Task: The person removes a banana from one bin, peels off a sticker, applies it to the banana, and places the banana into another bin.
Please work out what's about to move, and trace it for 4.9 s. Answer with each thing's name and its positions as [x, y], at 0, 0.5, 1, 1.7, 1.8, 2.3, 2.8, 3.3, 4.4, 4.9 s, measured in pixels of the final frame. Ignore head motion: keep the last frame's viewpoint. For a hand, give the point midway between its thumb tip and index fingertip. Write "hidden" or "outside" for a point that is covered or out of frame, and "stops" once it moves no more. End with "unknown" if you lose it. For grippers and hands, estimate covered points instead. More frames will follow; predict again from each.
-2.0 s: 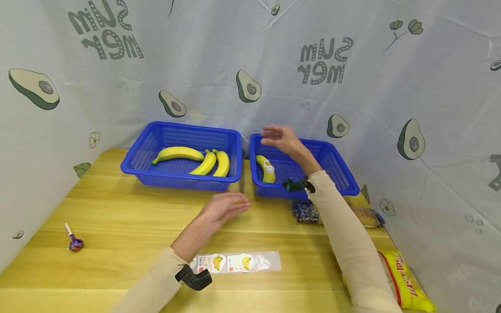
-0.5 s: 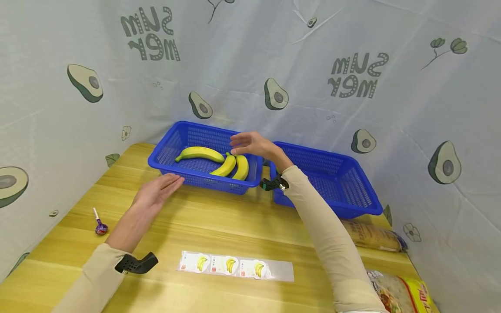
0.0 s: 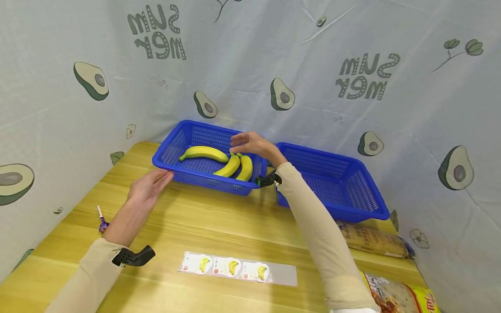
yellow banana: [204, 152] [204, 152] [204, 152] [204, 152] [204, 152] [204, 152] [205, 152] [206, 150] [249, 139] [269, 154]
left hand: [173, 169] [166, 159] [165, 159] [164, 163] stops
right hand: [239, 145] [236, 145] [234, 148] [227, 148] [228, 148] [229, 152] [228, 155] [229, 151] [275, 144] [296, 159]

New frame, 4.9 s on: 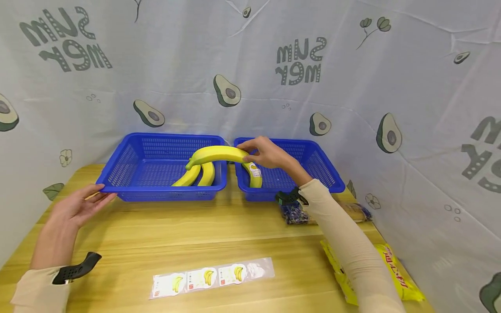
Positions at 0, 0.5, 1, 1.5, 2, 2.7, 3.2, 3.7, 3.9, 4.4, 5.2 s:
yellow banana: [219, 153] [230, 170] [235, 185] [229, 199] [223, 210] [226, 216] [227, 220] stops
right hand: [248, 154] [262, 172] [267, 188] [262, 203] [256, 213] [254, 220] [256, 224] [256, 223] [256, 223] [255, 222] [237, 262]

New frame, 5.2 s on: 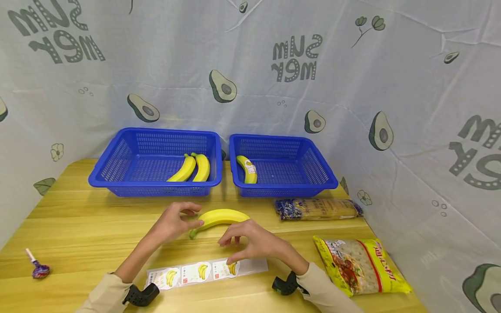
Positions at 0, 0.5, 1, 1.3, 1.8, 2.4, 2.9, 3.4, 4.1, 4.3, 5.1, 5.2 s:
sticker backing strip: [207, 271] [207, 271] [208, 271] [209, 270] [209, 269] [211, 253] [214, 240] [216, 239] [216, 240] [216, 240] [215, 249] [216, 251]
banana label sticker: [226, 269] [226, 269] [224, 268] [226, 268] [229, 262] [230, 249] [232, 235] [234, 236] [235, 235] [235, 235] [235, 230] [236, 230]
left hand: [211, 219] [211, 218] [210, 219] [210, 219] [206, 222] [217, 248] [224, 238] [225, 236] [228, 236] [227, 236] [225, 247] [226, 250]
right hand: [232, 257] [227, 271] [230, 271] [232, 271] [233, 265] [231, 251] [235, 234] [232, 235] [237, 236] [240, 233] [245, 227] [244, 226]

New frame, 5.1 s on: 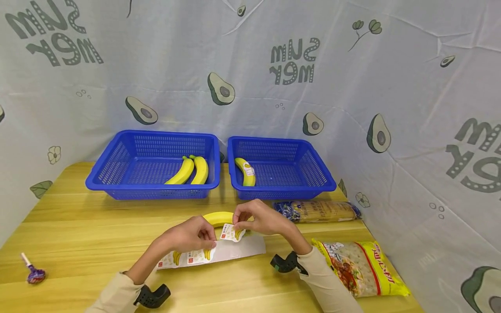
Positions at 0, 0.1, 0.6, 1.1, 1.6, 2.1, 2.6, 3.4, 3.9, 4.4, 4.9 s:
sticker backing strip: [213, 252] [214, 254] [217, 264] stops
banana label sticker: [233, 233] [234, 233] [234, 232] [235, 231] [230, 228] [224, 216] stops
left hand: [223, 250] [224, 253] [229, 261] [223, 258] [226, 227] [222, 215] [222, 215] [219, 216] [223, 214] stops
right hand: [243, 229] [243, 229] [242, 227] [242, 227] [237, 223] [239, 213] [241, 213] [238, 212] [237, 211] [234, 216] [234, 219]

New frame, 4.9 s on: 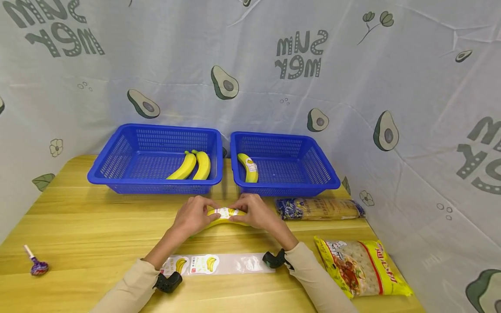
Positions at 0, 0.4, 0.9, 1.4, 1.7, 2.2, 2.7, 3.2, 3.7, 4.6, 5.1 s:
yellow banana: [224, 216] [223, 215] [223, 217] [227, 218] [232, 219] [245, 218] [255, 206] [260, 184] [266, 173] [266, 153] [264, 153]
banana label sticker: [226, 213] [225, 213] [225, 215] [230, 218] [235, 221] [249, 220] [259, 208] [264, 189] [269, 178] [270, 157] [267, 156]
left hand: [228, 213] [224, 218] [221, 222] [226, 221] [230, 218] [231, 213] [241, 205] [249, 191] [250, 187] [248, 184] [247, 182]
right hand: [237, 216] [237, 217] [237, 217] [237, 215] [239, 218] [252, 218] [263, 205] [270, 185] [276, 174] [277, 152] [273, 148]

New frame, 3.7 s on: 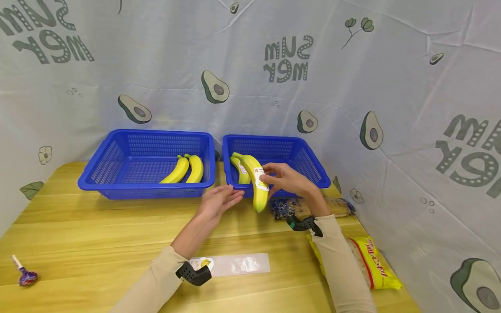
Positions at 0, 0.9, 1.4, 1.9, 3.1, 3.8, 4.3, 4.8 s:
yellow banana: [258, 174] [257, 154] [254, 155] [253, 157] [253, 164] stops
banana label sticker: [261, 178] [260, 158] [258, 157] [256, 158] [255, 165] [255, 168] stops
right hand: [267, 175] [268, 153] [264, 150] [263, 153] [262, 160] [263, 163] [264, 162] [265, 157]

